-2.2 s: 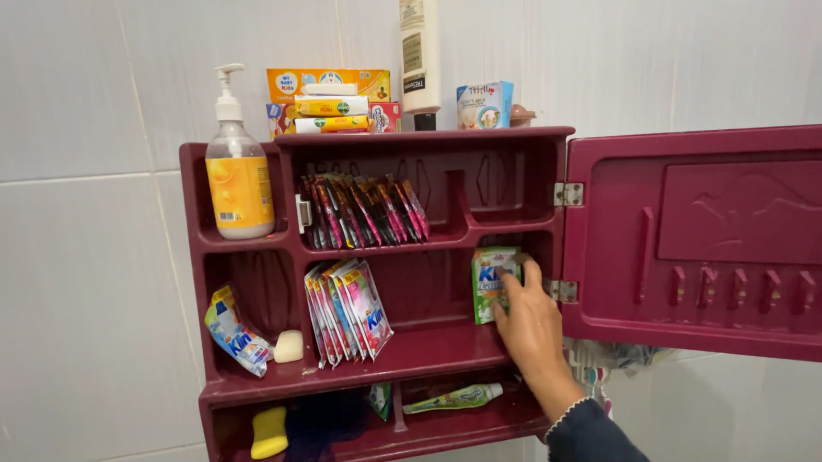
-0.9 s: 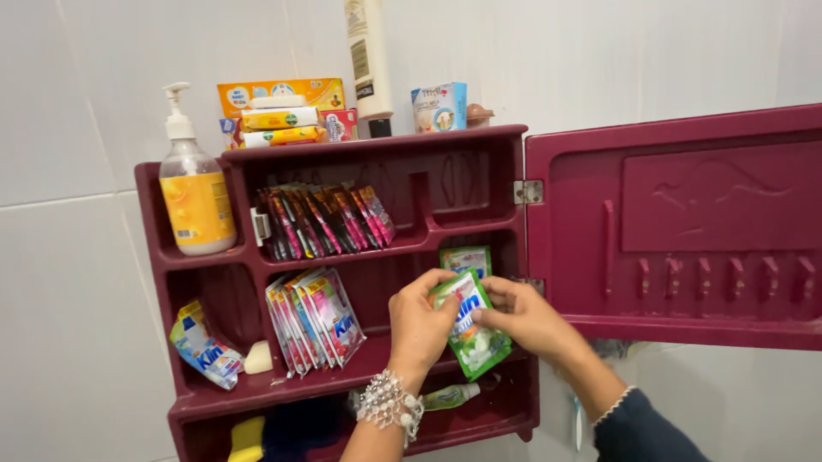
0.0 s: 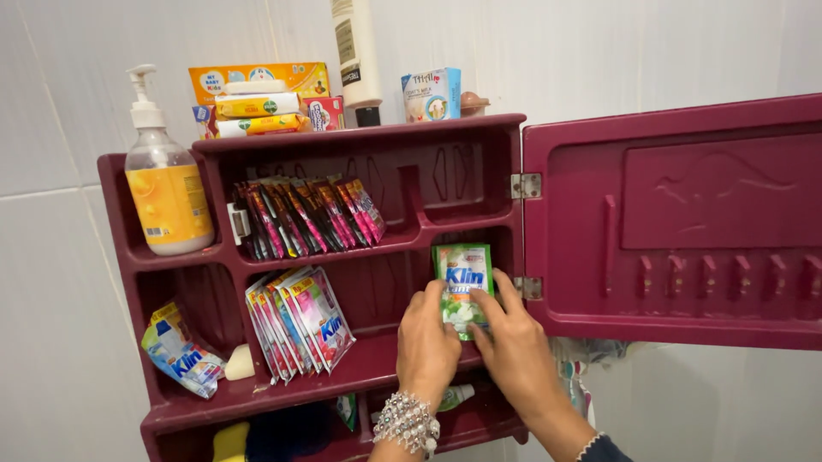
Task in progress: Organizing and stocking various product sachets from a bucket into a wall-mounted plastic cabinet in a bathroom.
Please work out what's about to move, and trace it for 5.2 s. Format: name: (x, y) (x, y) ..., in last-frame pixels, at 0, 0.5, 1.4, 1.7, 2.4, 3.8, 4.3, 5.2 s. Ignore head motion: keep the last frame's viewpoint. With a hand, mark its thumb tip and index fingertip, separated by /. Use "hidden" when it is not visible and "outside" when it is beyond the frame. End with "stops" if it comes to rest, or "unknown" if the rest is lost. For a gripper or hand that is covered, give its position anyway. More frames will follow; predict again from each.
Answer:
green Klin sachet: hidden hidden hidden outside outside outside outside (480, 384)
left hand: (442, 328)/(446, 287) (449, 324)/(444, 290) (522, 400)/(514, 373) outside outside outside outside (444, 435)/(448, 410)
right hand: (474, 328)/(475, 291) (480, 313)/(471, 285) (542, 460)/(537, 441) outside outside outside outside (511, 385)/(512, 385)

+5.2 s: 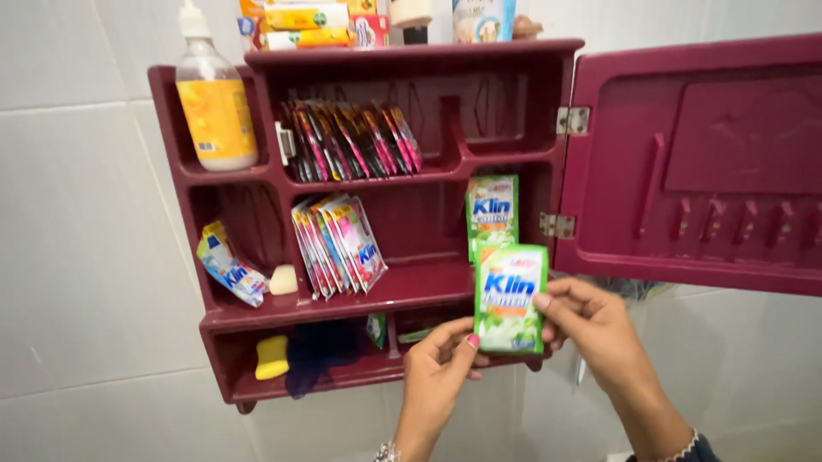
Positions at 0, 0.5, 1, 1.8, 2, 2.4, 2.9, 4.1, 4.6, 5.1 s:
green Klin sachet: (510, 298) (497, 221) (492, 222) (505, 292) stops
magenta Molto sachet: hidden hidden hidden hidden hidden hidden hidden outside (520, 400) (473, 358)
left hand: (474, 338)/(477, 320) (502, 325)/(497, 295) (540, 323)/(507, 265) (532, 320)/(506, 262) (544, 328)/(528, 283) outside outside outside (505, 396)/(521, 383) (457, 355)/(476, 339)
right hand: (538, 300)/(539, 301) (517, 220)/(516, 222) (511, 236)/(520, 209) (524, 254)/(526, 244) (552, 315)/(551, 303) outside outside outside (594, 394)/(586, 372) (504, 342)/(490, 285)

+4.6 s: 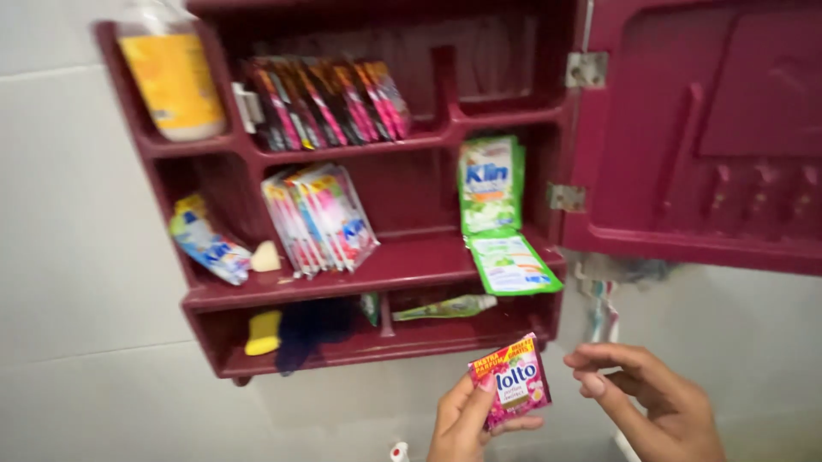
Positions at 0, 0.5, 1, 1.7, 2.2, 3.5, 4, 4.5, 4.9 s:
magenta Molto sachet: (510, 381) (452, 339) (409, 130) (398, 115) (386, 113) hidden hidden hidden hidden
left hand: (492, 377)/(513, 362) (435, 336)/(459, 318) (376, 264)/(358, 206) (436, 247)/(411, 169) (429, 250)/(411, 174) unknown
right hand: (588, 381)/(582, 356) (484, 324)/(471, 262) (436, 90)/(423, 92) (410, 101)/(389, 61) (408, 136)/(407, 127) outside/(321, 453) outside/(431, 461) outside/(560, 460) outside

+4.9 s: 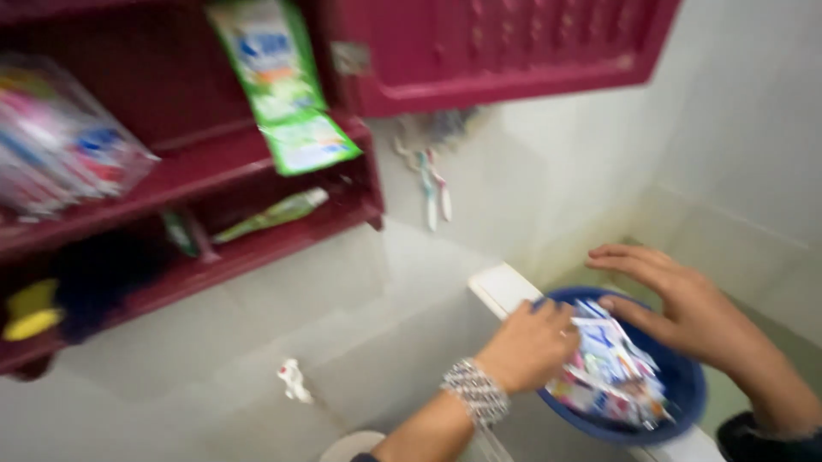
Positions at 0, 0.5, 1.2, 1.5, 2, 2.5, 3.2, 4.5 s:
pink and white Klin sachet: hidden (598, 397) (598, 397) (598, 397) (643, 338) (628, 322) (487, 239) (24, 131)
left hand: (566, 348)/(568, 340) (560, 420)/(553, 385) (586, 433)/(550, 364) (586, 414)/(551, 357) (598, 404)/(559, 337) (591, 342)/(582, 319) (491, 279)/(490, 258) (88, 251)/(62, 197)
right hand: (607, 307)/(587, 271) (634, 379)/(630, 372) (600, 393)/(609, 381) (610, 383)/(618, 371) (647, 349)/(648, 345) (643, 340)/(646, 335) (498, 299)/(503, 288) (105, 188)/(119, 198)

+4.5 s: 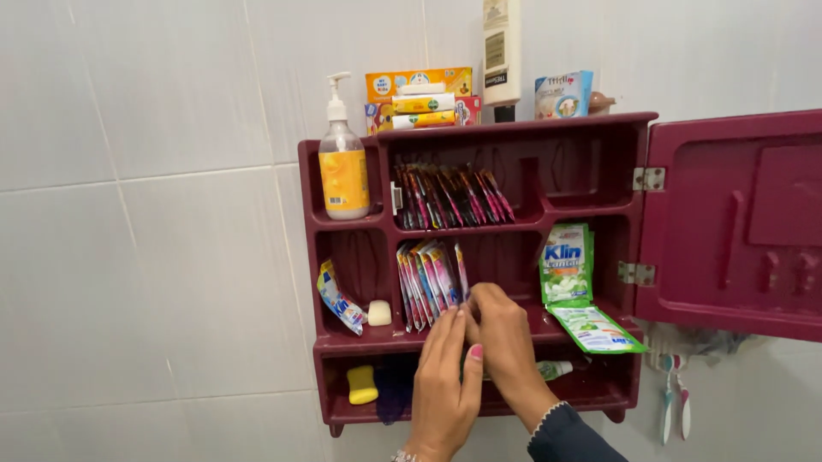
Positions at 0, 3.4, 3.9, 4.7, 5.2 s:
pink and white Klin sachet: hidden hidden outside (723, 435) (520, 290)
right hand: (465, 310)/(473, 319) outside outside outside (529, 307)/(526, 309)

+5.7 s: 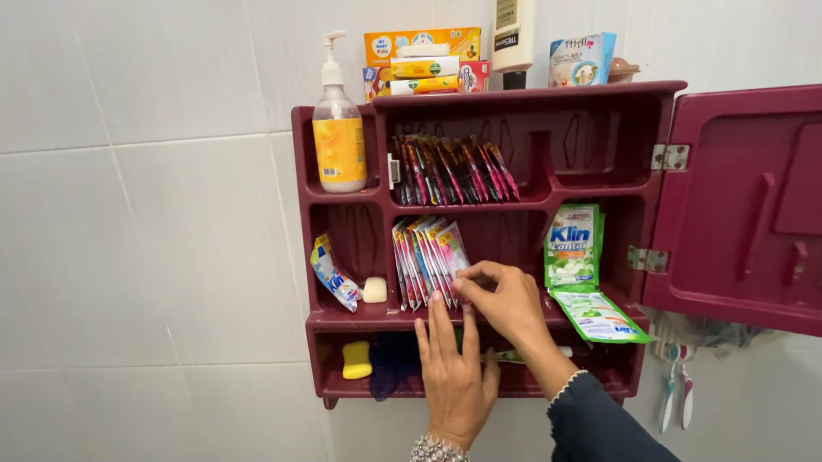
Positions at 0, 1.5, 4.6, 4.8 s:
right hand: (457, 282)/(457, 281) (489, 293)/(476, 279) outside outside

